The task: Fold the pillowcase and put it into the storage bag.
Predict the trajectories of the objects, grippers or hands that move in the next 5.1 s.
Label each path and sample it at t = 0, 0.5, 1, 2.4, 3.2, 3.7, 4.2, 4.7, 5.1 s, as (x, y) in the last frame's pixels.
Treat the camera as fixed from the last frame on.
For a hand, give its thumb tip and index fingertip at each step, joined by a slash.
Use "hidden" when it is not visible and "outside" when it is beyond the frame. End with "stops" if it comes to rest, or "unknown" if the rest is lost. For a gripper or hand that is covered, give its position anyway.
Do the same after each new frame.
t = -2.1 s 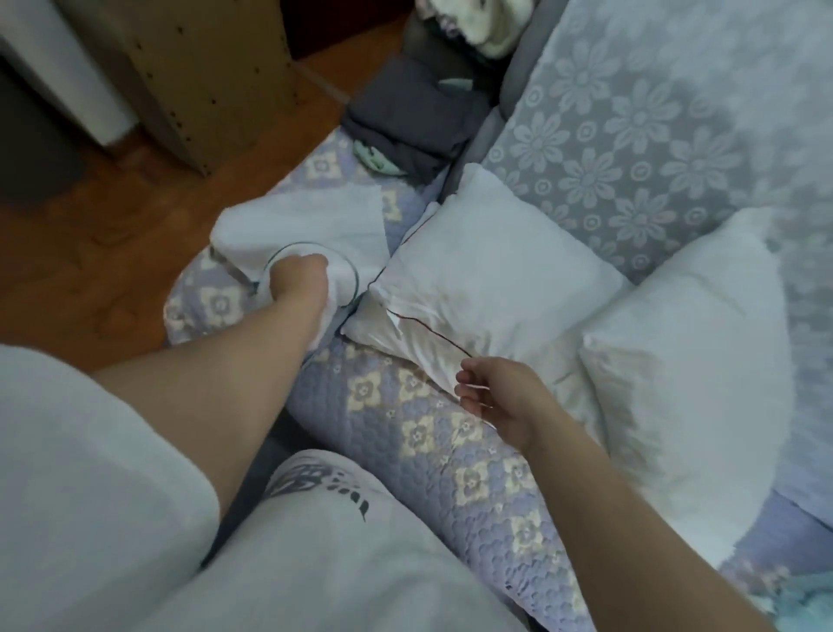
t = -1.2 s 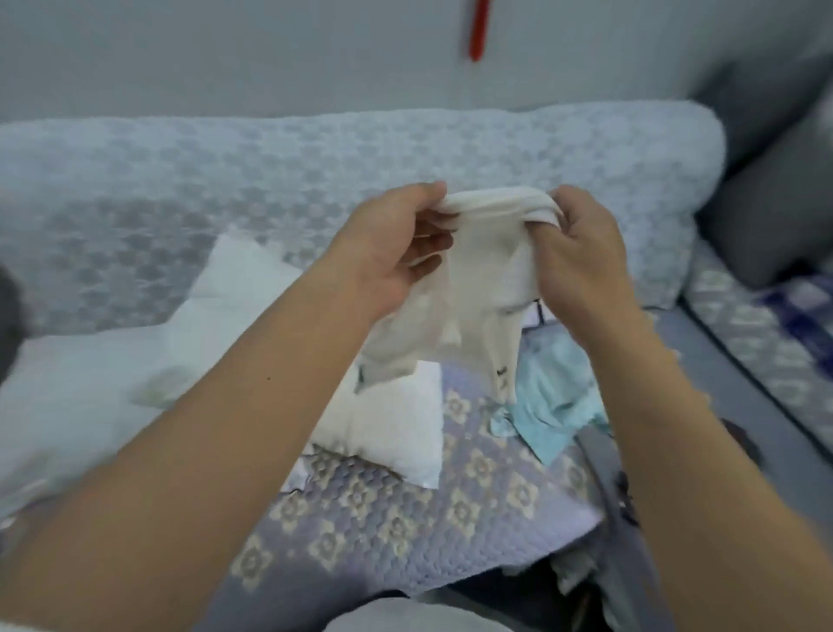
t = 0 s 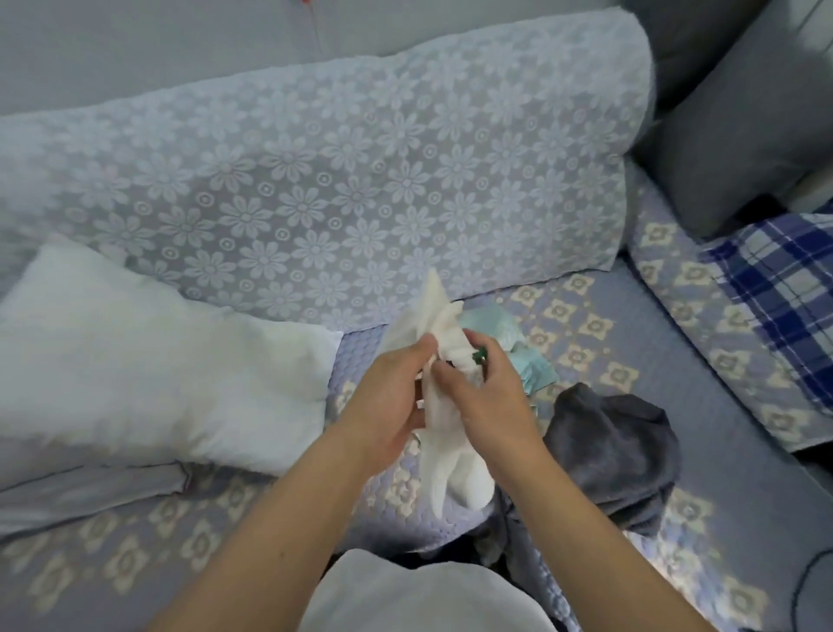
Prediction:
white mesh bag with green zipper: (453, 410) (484, 380) (490, 346) (328, 346) (303, 374) (332, 341) (294, 318) (164, 363) (204, 335)
white mesh bag with green zipper: (429, 365) (394, 390) (370, 285) hidden (370, 343) stops
left hand: (428, 339)/(458, 345) (317, 270)/(337, 273) (367, 276)/(367, 277) (285, 226)/(287, 254) (284, 332)/(282, 343) (268, 246)/(280, 256) (153, 316)/(163, 318) (109, 431)/(89, 447) (333, 421)/(338, 422)
right hand: (433, 360)/(448, 329) (542, 300)/(543, 298) (541, 268)/(531, 277) (431, 347)/(423, 332) (351, 409)/(365, 345) (401, 280)/(398, 315) (398, 252)/(397, 254) (307, 375)/(312, 353) (476, 396)/(478, 390)

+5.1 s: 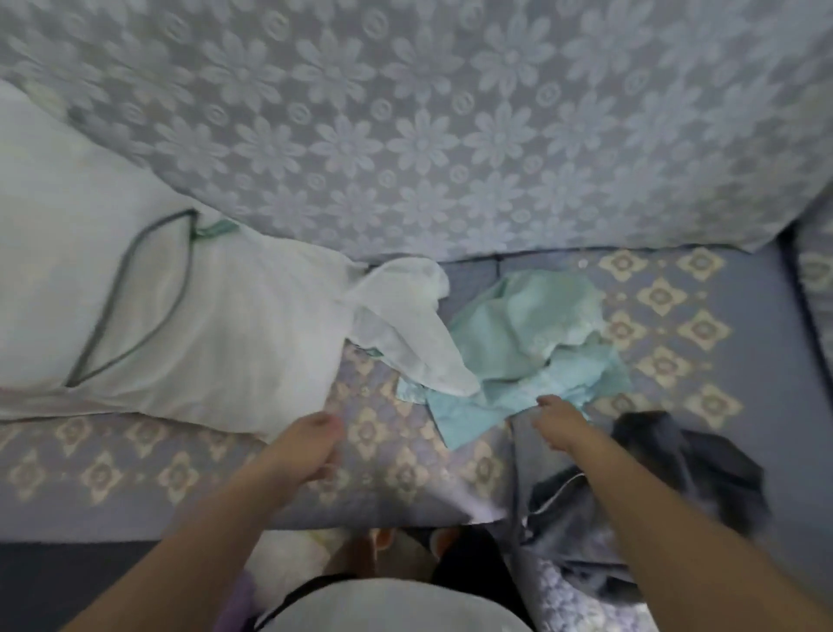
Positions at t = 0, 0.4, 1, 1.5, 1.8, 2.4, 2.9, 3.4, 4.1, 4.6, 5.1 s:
mint green patterned pillowcase: (527, 349) (533, 357) (692, 411) (512, 129) (448, 92) hidden (466, 403) (453, 348) (497, 282) (335, 518) (298, 450)
left hand: (341, 428)/(348, 433) (416, 432)/(421, 432) (514, 183)/(632, 131) unknown
right hand: (534, 419)/(535, 404) (573, 366)/(569, 366) outside outside outside unknown

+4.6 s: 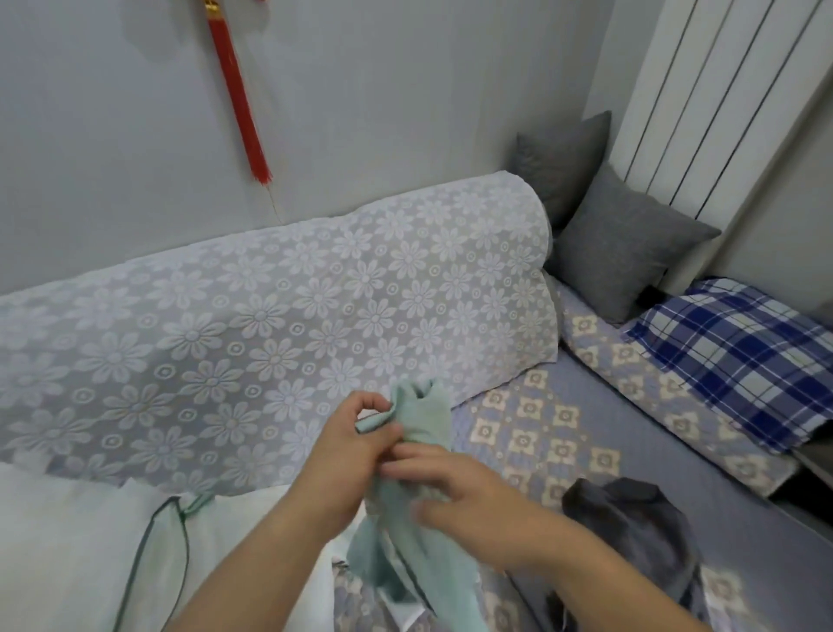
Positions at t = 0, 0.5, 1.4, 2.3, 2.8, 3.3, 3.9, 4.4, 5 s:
white mesh bag with green zipper: (172, 554) (172, 554) (172, 554) (172, 554) (172, 554) (137, 605) (233, 560) (339, 522) (409, 548)
mint green patterned pillowcase: (416, 508) (394, 477) (438, 570) (428, 503) (366, 600) (382, 552) (378, 583) (402, 555) (429, 559)
left hand: (407, 423)/(397, 409) (304, 401)/(313, 406) (380, 530)/(397, 511) (381, 453)/(398, 447) (238, 582)/(241, 564) outside (263, 482)/(285, 494) (301, 491)/(314, 510) (338, 440)/(360, 464)
right hand: (413, 499)/(375, 479) (465, 368)/(464, 372) (500, 498)/(486, 489) (475, 417)/(464, 440) (379, 550)/(361, 546) (402, 488)/(386, 496) (363, 486)/(350, 509) (437, 475)/(420, 474) (470, 555)/(459, 526)

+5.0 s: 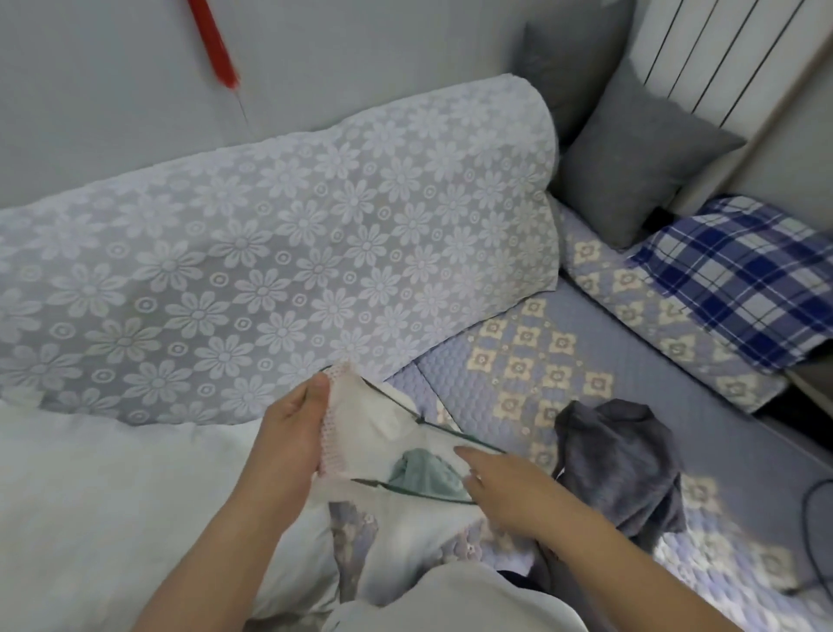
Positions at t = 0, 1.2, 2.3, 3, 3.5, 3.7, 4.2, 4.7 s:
white mesh bag with green zipper: (404, 469) (489, 450) (634, 464) (629, 486) (563, 410) (528, 319) (504, 355) (504, 355)
white mesh bag with green zipper: (355, 433) (355, 433) (355, 433) (355, 433) (355, 433) (355, 433) (355, 433) (372, 444)
left hand: (326, 366)/(352, 390) (501, 403)/(485, 380) (762, 448)/(783, 447) (631, 462)/(641, 482) (502, 407)/(511, 401) (496, 326)/(472, 306) (415, 524)/(416, 527) (418, 501)/(413, 507)
right hand: (467, 473)/(456, 447) (502, 374)/(508, 393) (751, 456)/(770, 447) outside (739, 281)/(734, 286) (718, 237)/(708, 234) (569, 438)/(570, 437) (550, 508)/(543, 509)

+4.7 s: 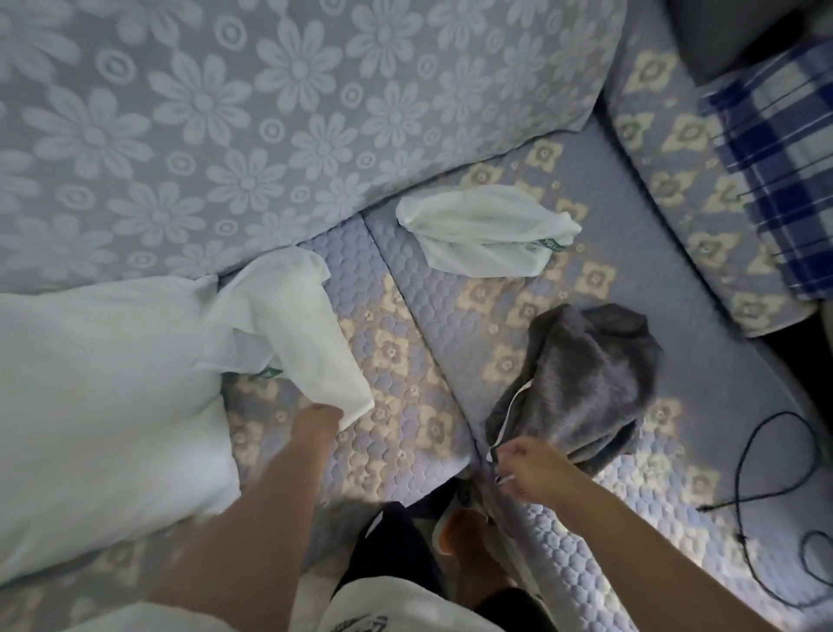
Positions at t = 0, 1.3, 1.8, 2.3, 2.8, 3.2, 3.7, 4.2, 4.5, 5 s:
white mesh bag with green zipper: (289, 328) (711, 416) (541, 342) (351, 330) (340, 372) (336, 367) (370, 369) (377, 363) (372, 364) (337, 325)
left hand: (341, 415)/(336, 416) (636, 463)/(624, 383) (203, 408)/(204, 363) (15, 505)/outside (353, 486)/(356, 483) (379, 408)/(381, 424) (392, 299)/(398, 296) (407, 302)/(402, 310) (388, 284)/(388, 289) (413, 346)/(401, 374)
right hand: (512, 466)/(503, 471) outside (755, 260)/(721, 272) (626, 392)/(585, 379) (442, 477)/(430, 460) (435, 383)/(424, 375) (402, 292)/(404, 279) (413, 297)/(415, 298) (408, 303)/(406, 305) (417, 378)/(415, 379)

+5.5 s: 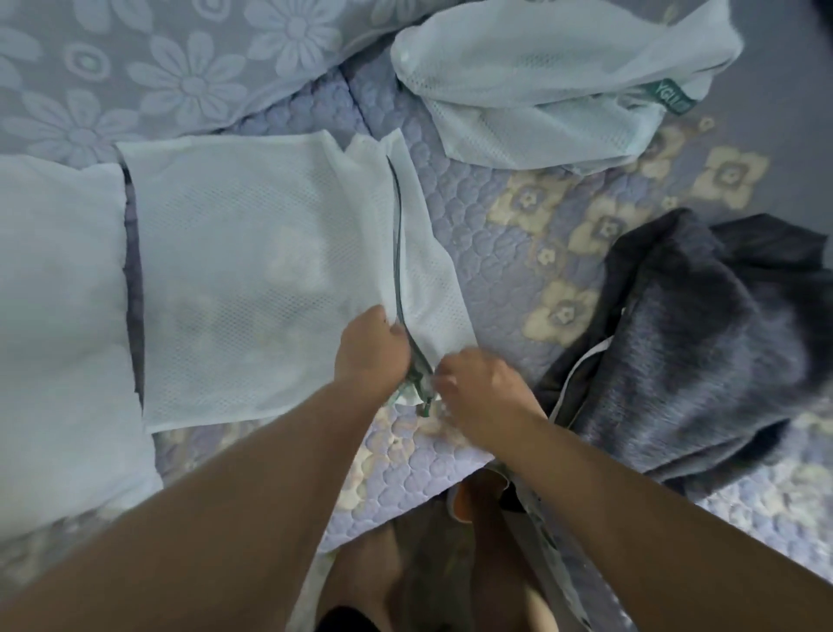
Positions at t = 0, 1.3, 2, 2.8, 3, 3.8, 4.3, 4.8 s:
dark gray plush pillowcase: (696, 352) outside hidden hidden hidden hidden hidden hidden
left hand: (394, 322)/(391, 336) (729, 594)/(714, 556) unknown
right hand: (436, 371)/(436, 374) outside unknown

